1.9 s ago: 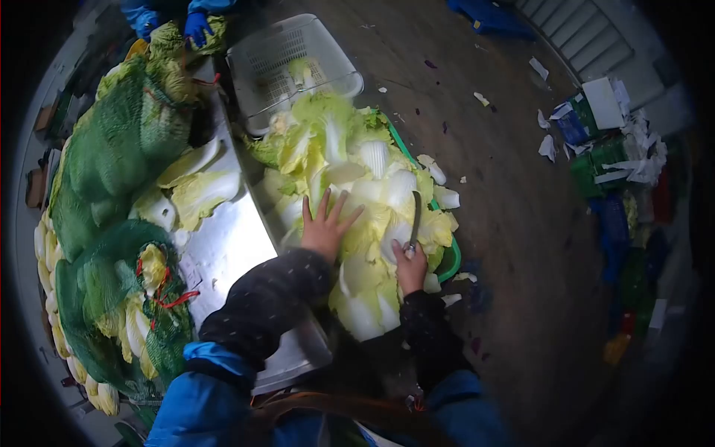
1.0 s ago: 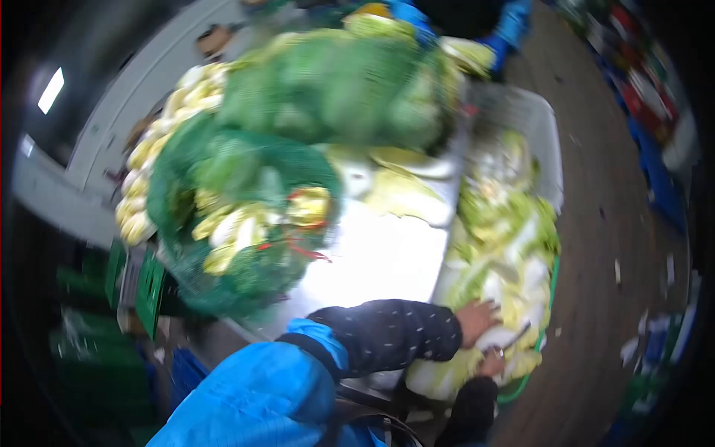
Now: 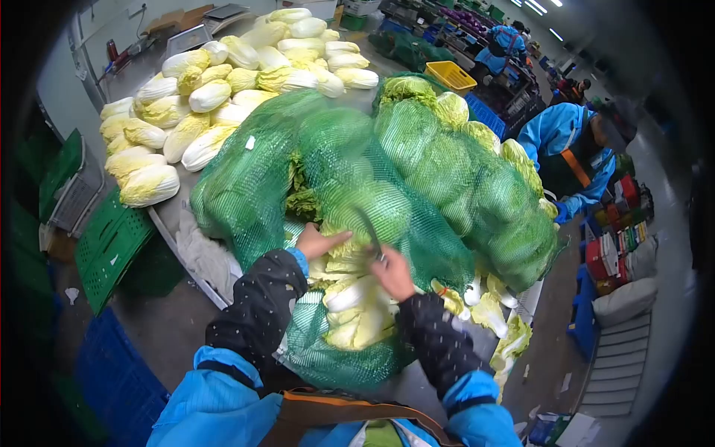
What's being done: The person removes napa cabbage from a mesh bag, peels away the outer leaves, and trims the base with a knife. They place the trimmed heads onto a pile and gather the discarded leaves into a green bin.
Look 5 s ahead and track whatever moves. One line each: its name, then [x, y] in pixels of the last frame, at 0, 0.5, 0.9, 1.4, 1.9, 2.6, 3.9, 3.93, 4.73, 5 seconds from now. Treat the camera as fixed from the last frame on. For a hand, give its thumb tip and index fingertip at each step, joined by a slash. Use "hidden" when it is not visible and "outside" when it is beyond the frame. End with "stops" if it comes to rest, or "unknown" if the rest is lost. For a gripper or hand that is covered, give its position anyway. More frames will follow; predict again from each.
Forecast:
curved knife with wooden handle: [372, 237] [404, 184] [390, 175] [446, 220] [493, 393] [499, 366] [467, 408] [466, 408] [460, 390] [465, 409]
napa cabbage head: [366, 217] [368, 228] [369, 228] [379, 258] [455, 382] [463, 386] [464, 396] [464, 395] [451, 404] [441, 403]
green mesh bag: [318, 218] [312, 206] [318, 200] [318, 221] stops
round cabbage base slice: hidden hidden hidden hidden hidden hidden hidden hidden [487, 384] [515, 402]
left hand: [349, 236]/[316, 227] [359, 263]/[337, 235] [361, 243]/[332, 232] [367, 309]/[340, 265] [441, 401]/[463, 376] [454, 404]/[482, 371] [451, 414]/[470, 385] [453, 413]/[471, 384] [427, 419]/[450, 393] [415, 420]/[437, 392]
right hand: [379, 261]/[381, 245] [412, 206]/[412, 204] [399, 187]/[397, 184] [433, 254]/[425, 226] [473, 402]/[483, 381] [484, 368]/[488, 368] [464, 412]/[469, 409] [465, 411]/[469, 408] [460, 398]/[458, 396] [462, 414]/[463, 410]

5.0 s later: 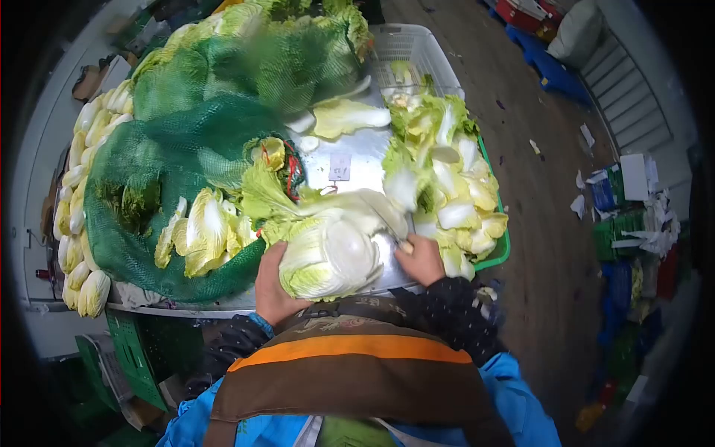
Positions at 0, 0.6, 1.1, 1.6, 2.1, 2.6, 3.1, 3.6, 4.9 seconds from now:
curved knife with wooden handle: [399, 238] [400, 217] [374, 215] [394, 199] [354, 196] [388, 35] [330, 201] [361, 285] [343, 295]
napa cabbage head: [326, 255] [335, 256] [340, 265] [346, 239] [322, 222] [250, 151] [265, 268] [280, 287] [298, 304]
left hand: [311, 296]/[285, 247] [325, 298]/[291, 242] [317, 232]/[320, 223] [358, 230]/[343, 187] [334, 248]/[296, 206] [270, 312]/[112, 109] [198, 248]/[264, 220] [277, 315]/[280, 242] [292, 344]/[278, 270]
right hand: [397, 247]/[401, 241] [369, 256]/[367, 238] [368, 241]/[379, 230] [361, 237]/[375, 206] [336, 255]/[354, 199] [309, 150]/[306, 83] [309, 250]/[299, 226] [375, 279]/[368, 271] [374, 287]/[369, 285]

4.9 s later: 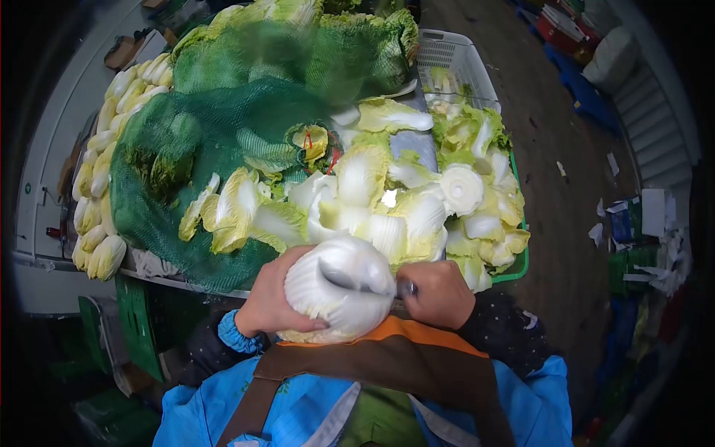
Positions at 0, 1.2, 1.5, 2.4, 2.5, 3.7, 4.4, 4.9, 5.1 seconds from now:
curved knife with wooden handle: [380, 287] [383, 211] [393, 196] [399, 184] [400, 171] [364, 171] [356, 173] [363, 170] [369, 189]
napa cabbage head: [337, 291] [359, 246] [352, 239] [350, 219] [354, 208] [339, 191] [320, 193] [336, 200] [337, 218]
left hand: [326, 329]/[321, 255] [358, 223]/[360, 206] [327, 223]/[329, 204] [359, 182]/[362, 186] [364, 197]/[340, 171] [341, 226]/[308, 164] [329, 228]/[287, 170] [340, 237]/[306, 177] [346, 252]/[317, 178]
right hand: [410, 282]/[406, 279] [367, 230]/[378, 211] [369, 210]/[395, 183] [381, 196]/[386, 197] [386, 182]/[387, 181] [345, 217]/[350, 162] [334, 220]/[340, 164] [346, 227]/[344, 173] [347, 251]/[347, 193]

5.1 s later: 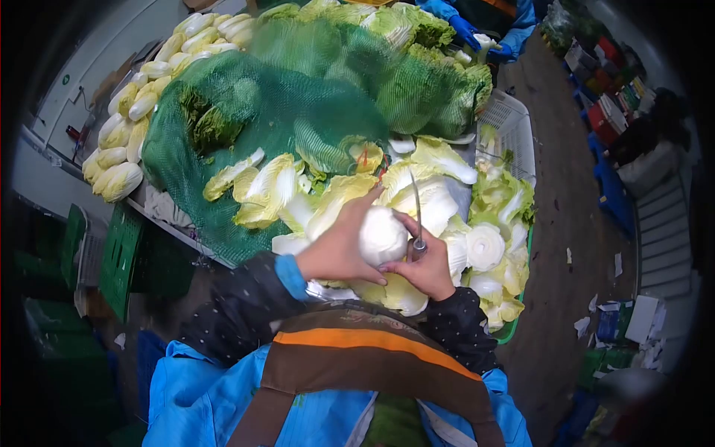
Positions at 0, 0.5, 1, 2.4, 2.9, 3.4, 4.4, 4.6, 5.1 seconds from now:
curved knife with wooden handle: [418, 221] [424, 252] [436, 228] hidden [459, 219] [463, 223] [469, 223] [470, 223] [476, 233]
napa cabbage head: [381, 237] [345, 247] [397, 201] [424, 234] [422, 196] [424, 212] [436, 214] [425, 212] [429, 223]
left hand: [378, 269]/[377, 195] [331, 259]/[337, 237] [387, 255]/[349, 195] [341, 234]/[319, 213] [405, 232]/[376, 183] [373, 210]/[337, 181] [362, 193]/[361, 184] [397, 218]/[415, 213] [405, 249]/[394, 213]
right hand: [380, 269]/[395, 217] [395, 278]/[393, 264] [400, 248]/[405, 223] [388, 262]/[394, 235] [410, 239]/[420, 219] [447, 227]/[422, 218] [464, 228]/[433, 212] [458, 238]/[435, 215] [434, 259]/[415, 229]

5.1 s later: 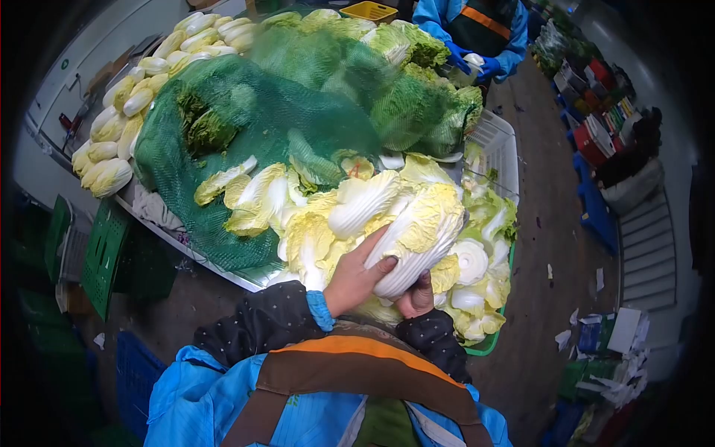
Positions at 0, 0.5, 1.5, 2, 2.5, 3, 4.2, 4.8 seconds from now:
curved knife with wooden handle: [463, 248] [469, 258] [438, 260] [437, 253] [435, 258] hidden [423, 277] [384, 253]
napa cabbage head: [419, 238] [387, 230] [389, 244] [403, 240] [395, 250] [441, 242] [386, 268] [452, 240]
left hand: [397, 262]/[386, 228] [387, 230]/[371, 205] [392, 198]/[394, 181] [353, 184]/[355, 174] [363, 200]/[365, 199] [358, 192]/[338, 172] [355, 201]/[362, 198] [379, 223]/[374, 177]
right hand: [424, 271]/[405, 243] [437, 256]/[437, 237] [410, 286]/[413, 249] [422, 281]/[402, 258] [419, 293]/[397, 263] [452, 279]/[429, 258] [398, 308]/[394, 280] [486, 265]/[449, 243]

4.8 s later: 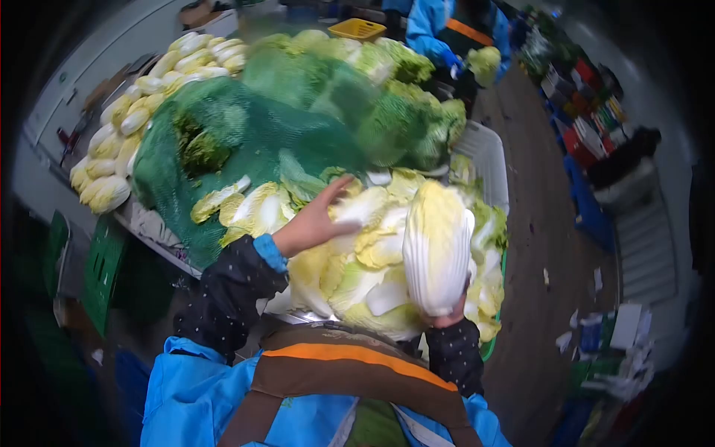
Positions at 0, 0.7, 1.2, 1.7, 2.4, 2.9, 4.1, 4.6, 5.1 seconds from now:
curved knife with wooden handle: [371, 263] [313, 228] [238, 218] [224, 233] [336, 296] [474, 320] [506, 313] [292, 188] [179, 144]
napa cabbage head: [437, 248] [126, 229] [92, 172] [100, 165] hidden hidden hidden hidden hidden
bunch of loose cabbage leaves: [363, 257] [363, 257] [363, 257] [363, 257] [388, 260] [486, 280] [460, 264] [460, 264] hidden
left hand: [362, 234]/[358, 192] [110, 252]/[128, 237] [93, 173]/[86, 167] [87, 176]/[81, 161] [335, 250]/[338, 225] [478, 288]/[479, 257] [402, 278]/[409, 260] [138, 177]/[134, 177] [145, 190]/[136, 173]
right hand: [471, 270]/[434, 251] [302, 254]/[297, 251] [226, 243]/[228, 249] [215, 243]/[218, 247] [315, 298]/[323, 279] [459, 324]/[455, 313] [491, 322]/[489, 321] [286, 225]/[278, 209] [171, 162]/[170, 161]

